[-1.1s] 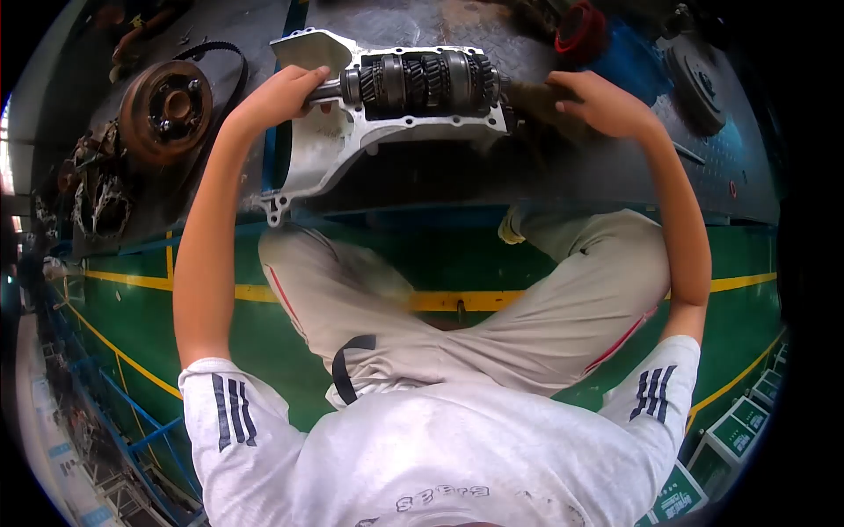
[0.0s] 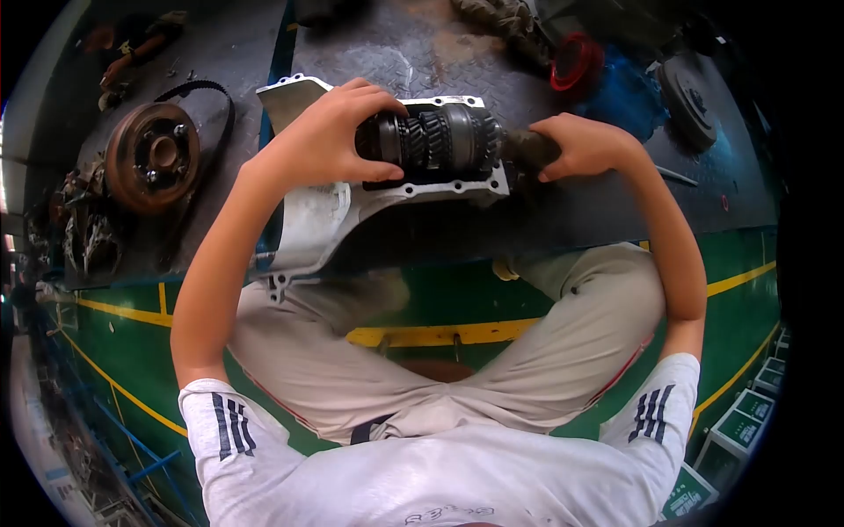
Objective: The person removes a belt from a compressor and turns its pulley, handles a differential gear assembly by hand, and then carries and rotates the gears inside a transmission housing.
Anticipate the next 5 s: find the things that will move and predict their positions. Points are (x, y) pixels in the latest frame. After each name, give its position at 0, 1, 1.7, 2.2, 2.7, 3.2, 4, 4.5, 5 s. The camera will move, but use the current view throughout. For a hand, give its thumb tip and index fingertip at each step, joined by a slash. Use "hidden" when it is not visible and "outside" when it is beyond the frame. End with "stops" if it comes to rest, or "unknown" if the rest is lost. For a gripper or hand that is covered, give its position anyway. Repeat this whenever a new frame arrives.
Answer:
right hand: (544, 177)/(536, 151) (544, 175)/(544, 167) (535, 157)/(531, 142) (545, 170)/(543, 160) (542, 176)/(539, 164) (536, 146)/(531, 126) (539, 169)/(538, 157) (537, 144)/(536, 130) (542, 167)/(536, 153)

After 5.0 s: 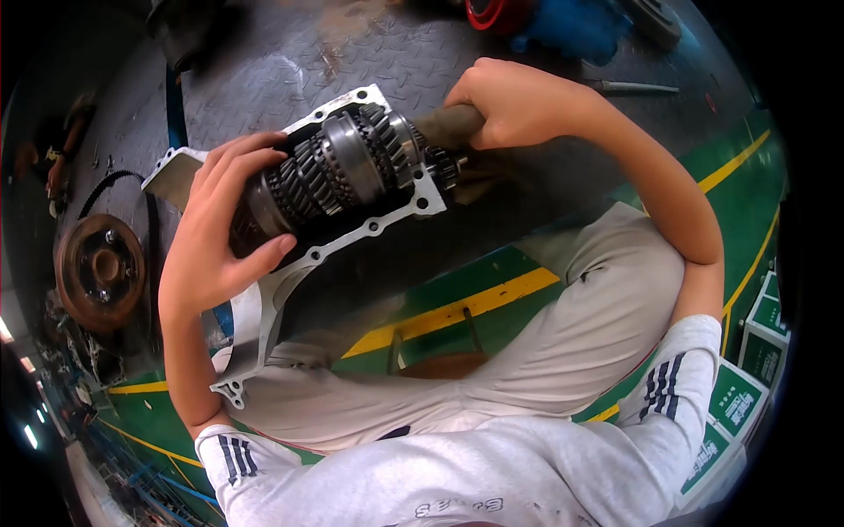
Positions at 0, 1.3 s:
right hand: (486, 139)/(473, 124) (517, 187)/(500, 165)

